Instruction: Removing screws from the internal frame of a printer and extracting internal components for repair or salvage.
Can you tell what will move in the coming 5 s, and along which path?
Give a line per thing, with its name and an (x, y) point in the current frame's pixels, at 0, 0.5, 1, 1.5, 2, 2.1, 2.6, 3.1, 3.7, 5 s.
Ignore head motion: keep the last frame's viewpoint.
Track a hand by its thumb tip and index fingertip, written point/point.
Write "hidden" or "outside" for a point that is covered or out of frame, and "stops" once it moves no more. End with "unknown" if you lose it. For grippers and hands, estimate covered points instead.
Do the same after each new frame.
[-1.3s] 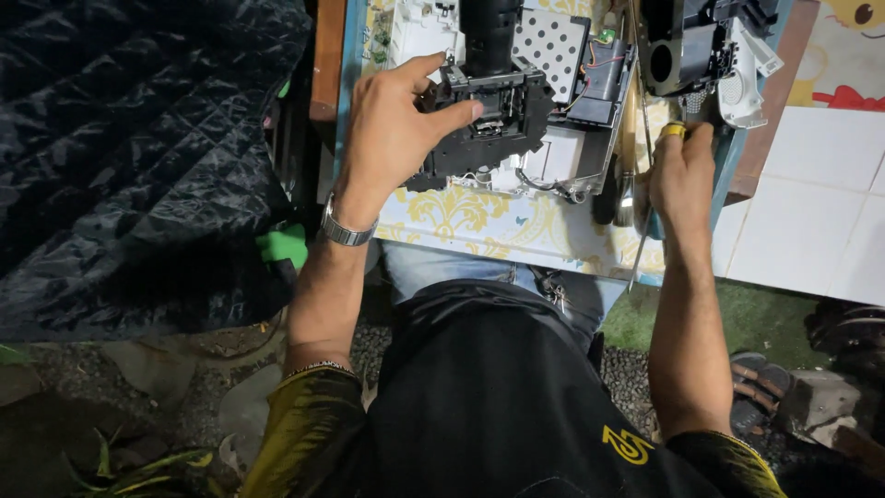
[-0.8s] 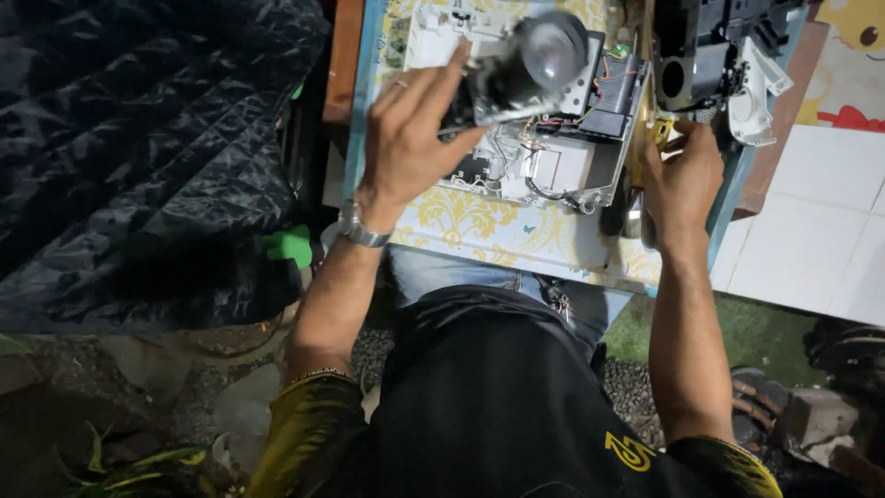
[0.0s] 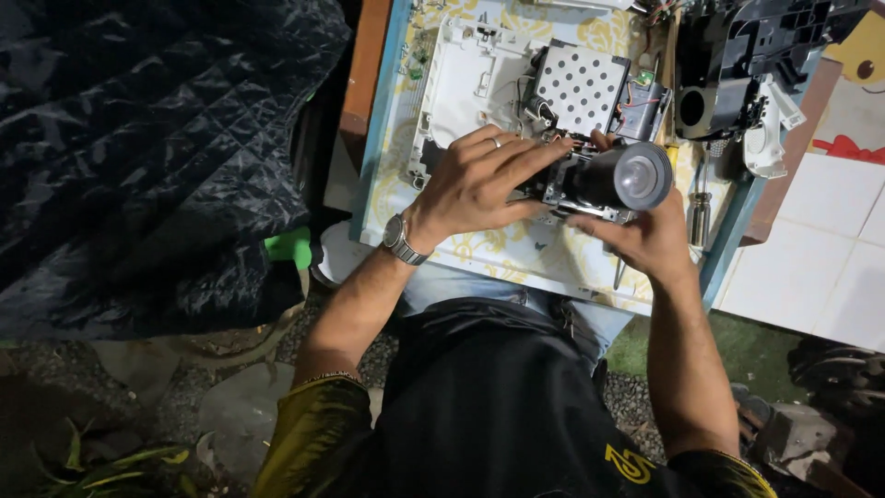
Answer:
black optical assembly with lens: (574, 177) (571, 179) (566, 187) (580, 127) (598, 138) (586, 138) (550, 144) (548, 175) (595, 178) (628, 109)
white plastic chassis with perforated metal plate: (532, 125) (532, 125) (532, 125) (532, 125) (532, 125) (532, 125) (532, 125) (532, 125) (533, 132) (533, 174)
left hand: (552, 203)/(569, 142) (546, 206)/(576, 141) (502, 172)/(474, 80) (541, 162)/(503, 64) (526, 186)/(499, 82) (511, 185)/(486, 78) (480, 183)/(457, 97) (475, 225)/(455, 97) (419, 147)/(421, 118) (489, 44)/(483, 56)
right hand: (563, 218)/(590, 156) (567, 214)/(584, 160) (588, 211)/(608, 179) (590, 167)/(632, 150) (605, 207)/(731, 104) (600, 210)/(704, 106) (598, 200)/(597, 160) (596, 210)/(590, 194) (652, 218)/(642, 200) (690, 142)/(674, 159)

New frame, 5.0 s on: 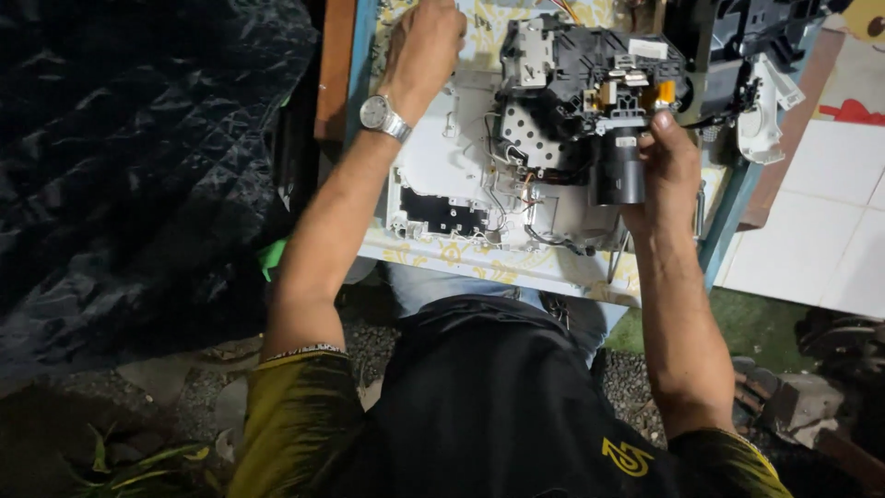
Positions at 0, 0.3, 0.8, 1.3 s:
left hand: (455, 36)/(450, 49) (458, 37)/(458, 44) (496, 113)/(499, 111) (569, 134)/(577, 127)
right hand: (663, 119)/(650, 137) (658, 117)/(643, 139) (643, 129)/(640, 137) (630, 132)/(628, 136)

